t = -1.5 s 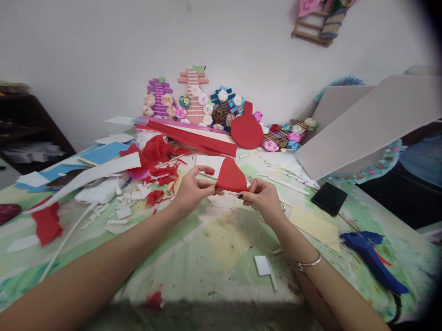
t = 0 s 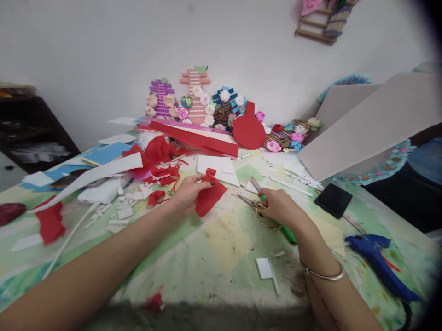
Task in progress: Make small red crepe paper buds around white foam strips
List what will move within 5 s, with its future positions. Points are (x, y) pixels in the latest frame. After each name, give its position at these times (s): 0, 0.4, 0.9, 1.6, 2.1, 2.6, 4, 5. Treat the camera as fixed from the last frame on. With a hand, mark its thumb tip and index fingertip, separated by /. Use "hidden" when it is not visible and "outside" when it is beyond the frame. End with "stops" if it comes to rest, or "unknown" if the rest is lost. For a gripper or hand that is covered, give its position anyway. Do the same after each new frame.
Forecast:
gold-handled scissors: (256, 205) (252, 200) (239, 195) stops
left hand: (217, 184)/(216, 181) (216, 183)/(213, 180) (214, 179)/(212, 176) (213, 179)/(213, 177) (222, 186)/(222, 181) (222, 192)/(222, 185) (220, 193)/(220, 184) (220, 194)/(223, 188)
right hand: (266, 209)/(257, 199) (259, 207)/(251, 196) (233, 207)/(237, 193) (234, 204)/(239, 192) stops

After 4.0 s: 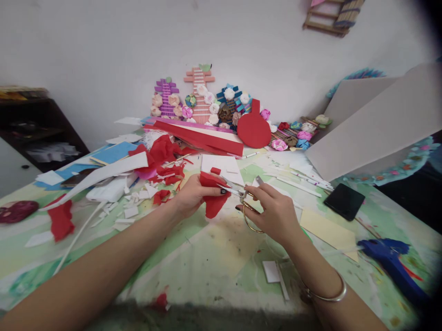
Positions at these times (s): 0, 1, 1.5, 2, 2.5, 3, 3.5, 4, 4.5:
left hand: (226, 193)/(225, 184) (226, 195)/(228, 188) (225, 195)/(227, 187) (226, 195)/(226, 188) (225, 194)/(227, 187) (223, 179)/(227, 186) (224, 182)/(230, 188) stops
right hand: (242, 203)/(245, 192) (241, 204)/(244, 192) (243, 202)/(244, 191) (243, 203)/(244, 192) (242, 203)/(244, 193) (233, 208)/(236, 203) stops

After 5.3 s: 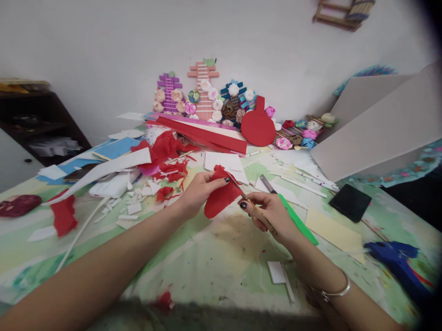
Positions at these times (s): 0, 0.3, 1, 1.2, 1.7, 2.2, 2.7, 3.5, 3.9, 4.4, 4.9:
right hand: (241, 202)/(240, 206) (242, 204)/(241, 206) (239, 205)/(239, 206) (239, 205)/(239, 206) (240, 205)/(242, 209) (241, 205)/(241, 209) (240, 205)/(241, 208) (241, 205)/(240, 209) (240, 207)/(245, 214) stops

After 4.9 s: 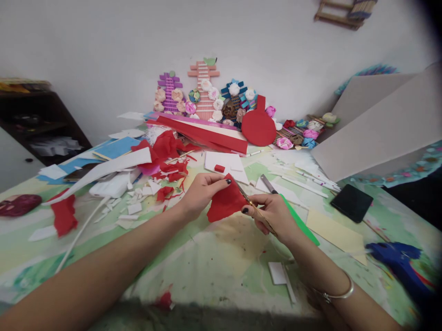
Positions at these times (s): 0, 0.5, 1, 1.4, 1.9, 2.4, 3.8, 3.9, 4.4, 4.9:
red crepe paper piece: (227, 200) (228, 201) (229, 204) (236, 191) (237, 203) (237, 204) (238, 207) (238, 207) (235, 206) (233, 203)
gold-handled scissors: (251, 202) (256, 195) (256, 192) (262, 191) (266, 191) (266, 190) (273, 189) (273, 189) (278, 188) (274, 191)
left hand: (233, 182)/(236, 189) (235, 183)/(236, 190) (238, 186)/(240, 192) (238, 193)/(238, 192) (239, 199)/(239, 198) (237, 199)/(237, 196) (233, 195)/(237, 190) (233, 195)/(238, 191) (236, 192)/(236, 193) (238, 196)/(236, 190)
right hand: (241, 208)/(247, 217) (247, 198)/(247, 200) (247, 202)/(249, 196) (250, 196)/(253, 194) (251, 198)/(257, 191) (252, 197)/(256, 191) (257, 197)/(263, 190) (257, 197)/(262, 190) (259, 193)/(263, 190) (255, 193)/(261, 192)

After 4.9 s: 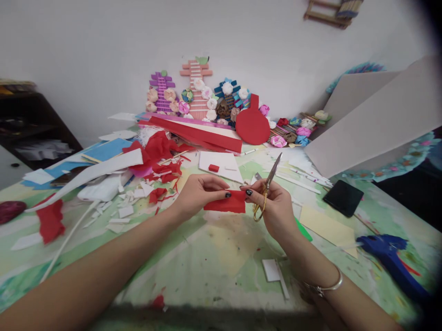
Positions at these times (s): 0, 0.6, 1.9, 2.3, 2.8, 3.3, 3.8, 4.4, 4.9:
red crepe paper piece: (226, 202) (226, 204) (224, 219) (229, 209) (229, 210) (219, 216) (215, 216) (227, 190) (221, 188)
gold-handled scissors: (266, 188) (262, 191) (257, 195) (263, 191) (262, 191) (257, 193) (254, 196) (264, 190) (259, 196)
left hand: (231, 195)/(228, 190) (233, 198)/(231, 192) (229, 207)/(232, 208) (223, 202)/(227, 203) (234, 202)/(233, 201) (230, 209)/(230, 208) (225, 212)/(226, 208) (225, 187)/(224, 176) (234, 194)/(230, 189)
right hand: (247, 191)/(253, 190) (243, 197)/(253, 196) (236, 203)/(253, 199) (243, 199)/(260, 194) (241, 199)/(257, 194) (238, 205)/(252, 196) (236, 208)/(249, 199) (247, 194)/(257, 189) (242, 198)/(252, 195)

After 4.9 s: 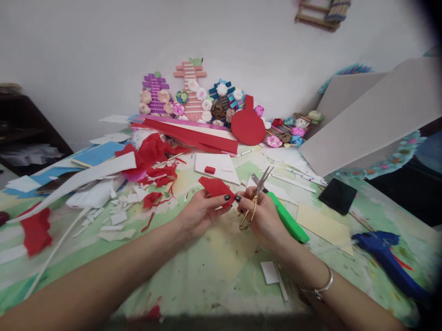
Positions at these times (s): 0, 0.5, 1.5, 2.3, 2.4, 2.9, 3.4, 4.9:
red crepe paper piece: (217, 190) (198, 174) (204, 179) (208, 187) (208, 189) (208, 192) (207, 190) (209, 194)
gold-handled scissors: (255, 198) (238, 213) (236, 216) stops
left hand: (230, 197)/(226, 191) (213, 179)/(204, 176) (219, 189)/(215, 182) (222, 206)/(227, 192) (224, 208)/(228, 201) (225, 214)/(229, 206) (224, 211)/(227, 201) (225, 218)/(231, 206)
right hand: (238, 200)/(248, 197) (250, 203)/(215, 229) (246, 210)/(212, 231) (250, 213)/(212, 236) (249, 214)/(213, 236) (251, 216)/(228, 235) (250, 219)/(229, 247) (236, 219)/(229, 246)

